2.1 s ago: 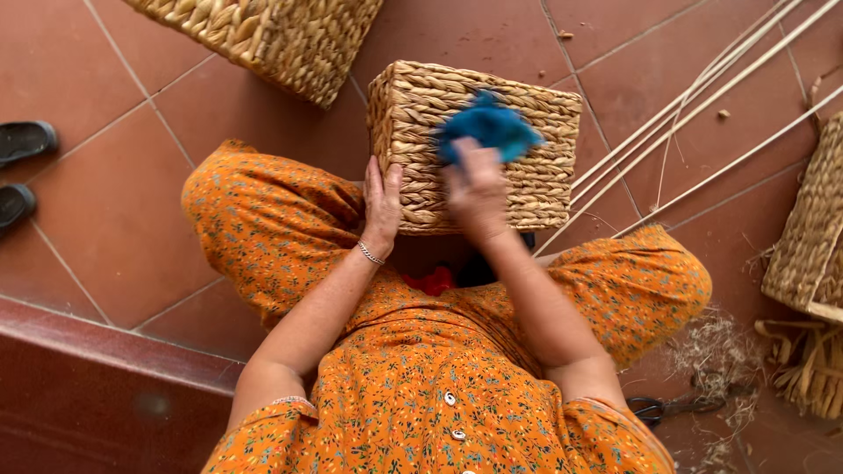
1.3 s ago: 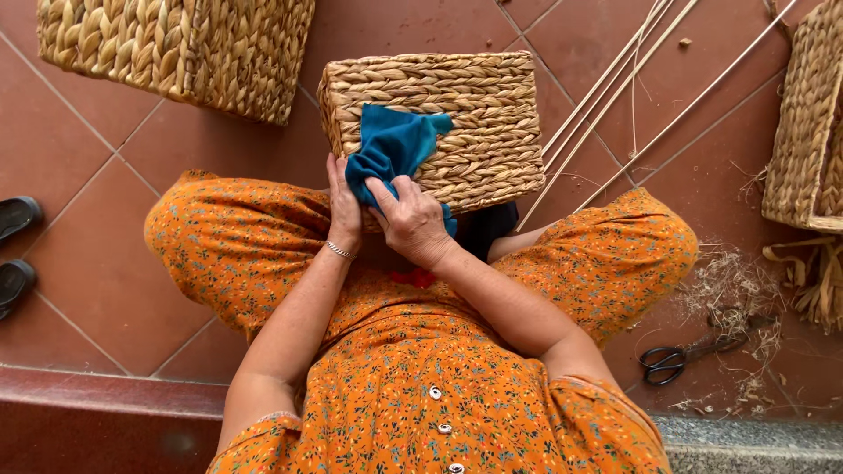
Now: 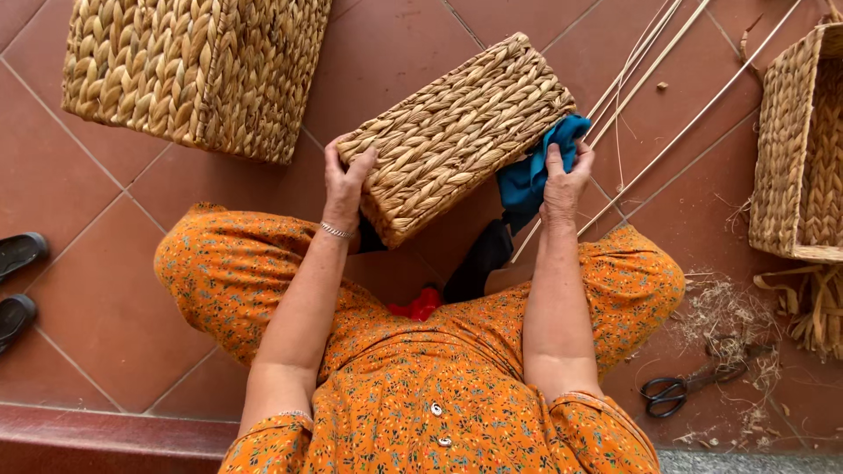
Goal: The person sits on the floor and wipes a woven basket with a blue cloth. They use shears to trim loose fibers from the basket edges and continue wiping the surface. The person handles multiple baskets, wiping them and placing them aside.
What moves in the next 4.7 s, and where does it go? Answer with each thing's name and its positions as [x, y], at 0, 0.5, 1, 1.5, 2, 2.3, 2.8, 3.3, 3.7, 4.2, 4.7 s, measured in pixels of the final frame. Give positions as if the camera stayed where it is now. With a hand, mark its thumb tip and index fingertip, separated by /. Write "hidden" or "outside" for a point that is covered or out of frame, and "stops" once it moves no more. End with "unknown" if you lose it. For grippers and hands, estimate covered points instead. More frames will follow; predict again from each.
small rectangular woven basket: [450, 138] [451, 124] [450, 131] [443, 127] [477, 115] [489, 154] [452, 156] [414, 136] [398, 127] [389, 120] [387, 125]
blue cloth: [537, 169] [402, 190] [485, 127] [557, 104] [425, 189] [495, 122] [431, 89] [367, 58] [353, 50] [354, 42] [364, 47]
black scissors with long pointed blades: [684, 387] [684, 387] [684, 387] [684, 387] [684, 387] [684, 387] [684, 387] [626, 300] [581, 306] [600, 318] [629, 303]
left hand: [365, 150]/[350, 133] [350, 142]/[348, 140] [353, 137]/[349, 135] [351, 138]/[348, 135] [361, 136]/[356, 139] [369, 141]/[370, 103] [418, 141]/[411, 116] [370, 127]/[361, 105] [359, 123]/[347, 97] [359, 119]/[344, 90] [367, 122]/[350, 89]
right hand: [553, 143]/[573, 133] [399, 224]/[394, 209] [459, 160]/[461, 150] [530, 110]/[543, 98] [406, 232]/[395, 216] [452, 164]/[432, 155] [666, 217]/[668, 210] [600, 308]/[619, 305] [557, 299]/[560, 310] [586, 318]/[594, 324] [616, 305]/[621, 303]

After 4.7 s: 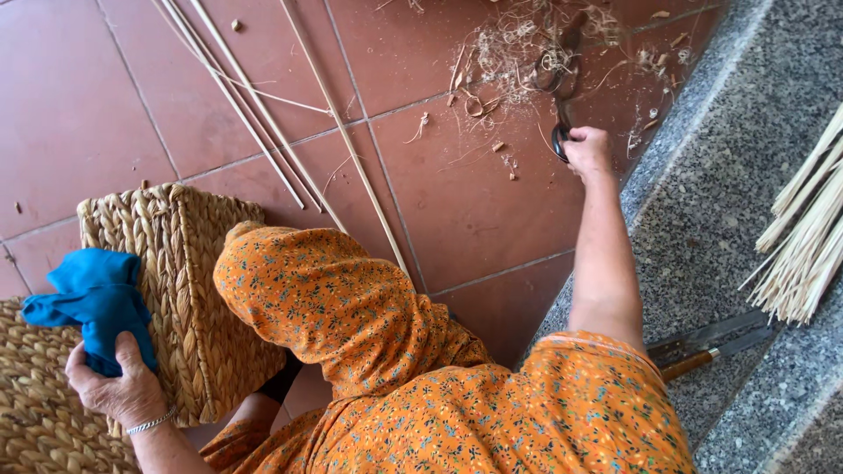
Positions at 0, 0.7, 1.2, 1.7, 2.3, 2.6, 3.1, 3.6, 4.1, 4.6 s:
small rectangular woven basket: [182, 305] [160, 289] [196, 271] [182, 288] [182, 288] [182, 288] [182, 288] [182, 288] [167, 325] [142, 330]
blue cloth: [95, 303] [78, 287] [119, 274] [94, 300] [62, 353] stops
black scissors with long pointed blades: [562, 128] [548, 161] [577, 199] stops
rusty short-bladed shears with large loop handles: [564, 59] [564, 59] [482, 201] [386, 89] [170, 341] [156, 390] [146, 386] [191, 291] [189, 247] [184, 250]
left hand: [128, 347]/[92, 349] [112, 338]/[71, 338] [136, 318]/[93, 321] [106, 345]/[65, 345] [151, 410]/[170, 385] [153, 437]/[175, 415] [150, 424]/[173, 403] [147, 337]/[143, 330] [155, 257]/[147, 252] [148, 275]/[137, 270]
right hand: [559, 141]/[566, 130] [515, 188]/[524, 177] [484, 165]/[489, 146] [390, 143]/[384, 143] [128, 328]/[122, 303] [152, 391]/[142, 382] [169, 401]/[155, 374] [188, 318]/[168, 281] [196, 276]/[159, 238] [204, 271]/[154, 241]

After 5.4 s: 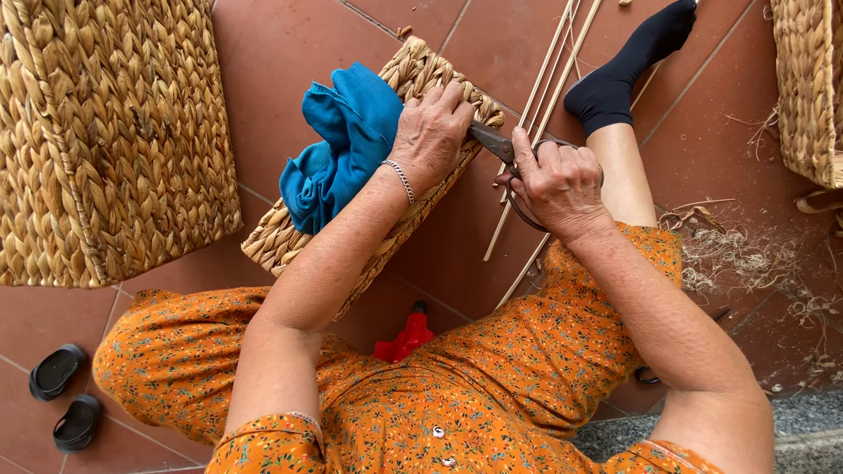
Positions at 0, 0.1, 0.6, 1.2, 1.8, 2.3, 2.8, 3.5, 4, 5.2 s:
small rectangular woven basket: [373, 174] [374, 173] [372, 174] [367, 181] [367, 181] [385, 162] [391, 164] [392, 162] [386, 161] [383, 161]
blue cloth: [340, 142] [340, 142] [340, 142] [354, 139] [322, 210] [308, 214] [308, 214] [308, 214] [308, 214] [257, 213]
rusty short-bladed shears with large loop handles: [511, 153] [512, 152] [510, 152] [521, 153] [488, 186] [486, 186] [483, 186] [483, 172] [506, 180] [505, 166]
left hand: [462, 127]/[463, 120] [460, 127]/[463, 118] [465, 118]/[468, 110] [379, 181]/[374, 108] [371, 261]/[352, 217] [412, 170]/[417, 167] [418, 160]/[421, 152] [413, 140]/[409, 140] [423, 165]/[418, 162] [247, 206]/[227, 179]
right hand: [499, 179]/[518, 132] [501, 181]/[518, 128] [494, 178]/[518, 125] [501, 186]/[527, 134] [483, 219]/[492, 166] [479, 219]/[490, 166] [478, 216]/[484, 165] [473, 200]/[486, 153] [495, 214]/[507, 162] [500, 186]/[500, 141]

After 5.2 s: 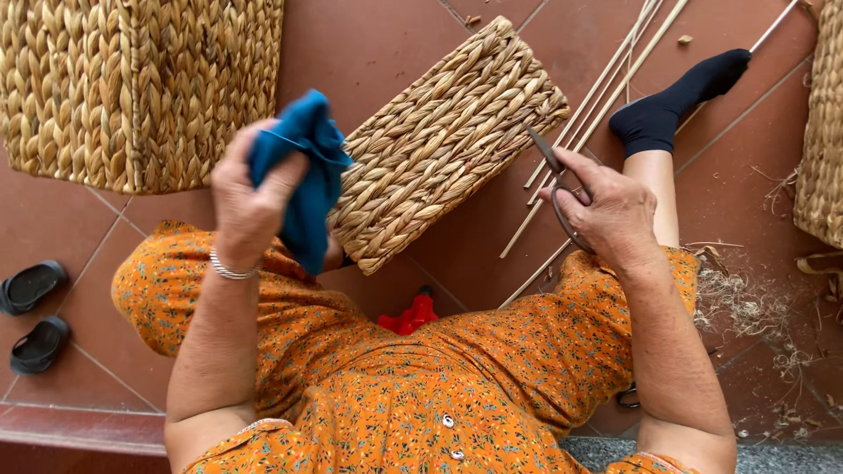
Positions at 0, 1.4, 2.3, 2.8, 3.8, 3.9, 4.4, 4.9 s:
small rectangular woven basket: [437, 145] [434, 160] [434, 158] [436, 158] [436, 159] [437, 162] [435, 152] [427, 138]
blue cloth: [303, 171] [431, 183] [431, 183] [431, 183] [431, 183] [431, 183] [431, 183] [396, 199]
rusty short-bladed shears with large loop handles: [557, 171] [531, 95] [535, 107] [531, 99] [547, 96] [553, 99] [553, 113] [547, 117]
left hand: [306, 159]/[291, 128] [476, 69]/[479, 41] [475, 71]/[476, 33] [476, 74]/[477, 34] [479, 74]/[475, 37] [480, 73]/[479, 39] [497, 61]/[482, 51] [404, 253]/[426, 210]
right hand: [548, 189]/[558, 146] [517, 133]/[530, 77] [523, 144]/[536, 87] [518, 132]/[528, 75] [523, 126]/[555, 69] [531, 123]/[562, 71] [532, 131]/[568, 86] [526, 141]/[559, 91]

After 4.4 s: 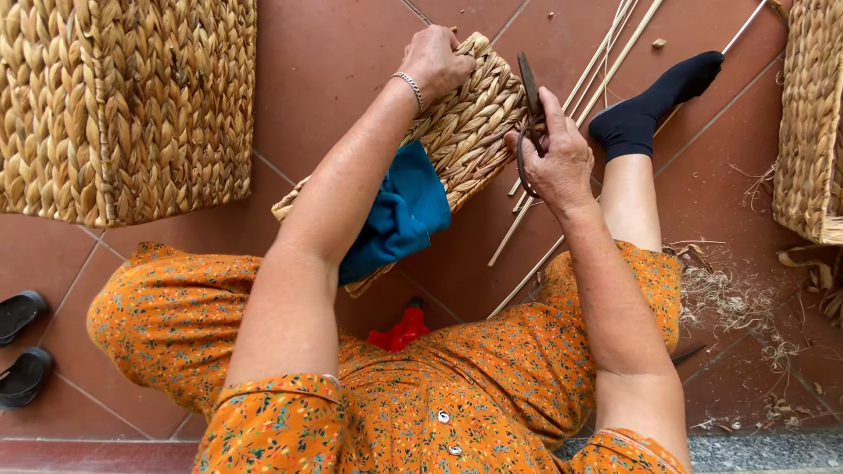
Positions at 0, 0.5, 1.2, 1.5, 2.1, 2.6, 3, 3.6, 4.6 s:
small rectangular woven basket: [415, 155] [404, 144] [422, 156] [415, 151] [458, 145] [445, 155] [412, 170] [423, 158] [479, 126]
blue cloth: [399, 213] [353, 239] [240, 241] [233, 233] [181, 267] [284, 248] [423, 129] [297, 282] [375, 228]
rusty short-bladed shears with large loop handles: [532, 116] [526, 120] [497, 163] [444, 226] [562, 112] [550, 121] [536, 128] [534, 126] [578, 199]
left hand: [474, 61]/[458, 50] [383, 267]/[402, 224] [290, 200]/[270, 165] [279, 185]/[264, 148] [310, 225]/[268, 189] [373, 250]/[388, 223] [503, 125]/[517, 94] [330, 290]/[357, 265] [409, 239]/[429, 211]
right hand: [511, 135]/[546, 88] [506, 144]/[537, 93] [484, 183]/[502, 133] [443, 237]/[443, 190] [541, 121]/[568, 88] [523, 131]/[561, 97] [519, 144]/[553, 105] [508, 138]/[550, 104] [610, 173]/[584, 160]

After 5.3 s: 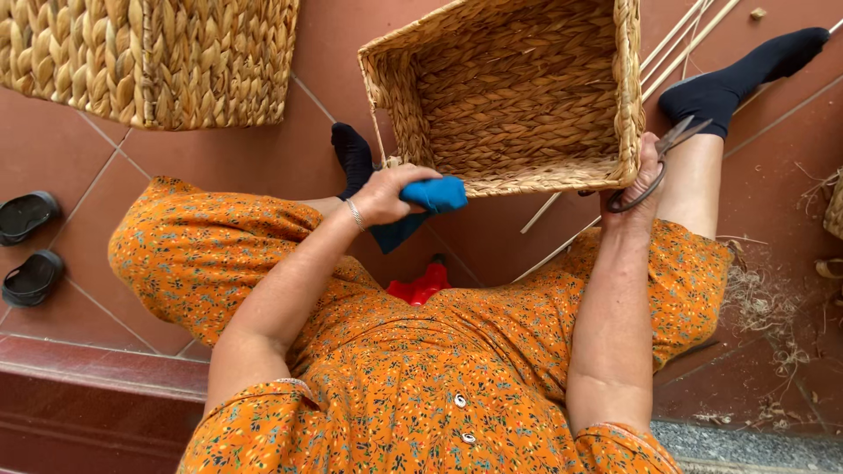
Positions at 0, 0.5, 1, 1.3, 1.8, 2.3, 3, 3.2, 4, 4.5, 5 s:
small rectangular woven basket: [501, 92] [513, 92] [452, 135] [445, 132] [434, 124] [431, 108] [422, 118] [424, 115] [431, 137] [430, 135] [430, 143]
blue cloth: [419, 208] [379, 107] [325, 125] [391, 99] [421, 178] [432, 194] [394, 176] [421, 202] [372, 238] stops
rusty short-bladed shears with large loop handles: [659, 155] [660, 150] [568, 173] [572, 174] [567, 171] [564, 172] [560, 170] [569, 179] [568, 184] stops
left hand: [419, 207]/[436, 172] [378, 89]/[361, 59] [366, 154]/[292, 94] [422, 142]/[408, 87] [456, 208]/[477, 186] [477, 212]/[493, 183] [426, 189]/[434, 168] [462, 268]/[480, 218] [387, 52]/[395, 39] [390, 49]/[385, 46] [385, 48]/[389, 47]
right hand: [651, 136]/[642, 129] [636, 136]/[658, 133] [538, 170]/[573, 148] [549, 157]/[576, 138] [547, 161]/[570, 144] [546, 160]/[567, 141] [543, 167]/[562, 148] [546, 177]/[566, 148] [537, 176]/[567, 149] [527, 179]/[567, 139] [522, 177]/[565, 139]

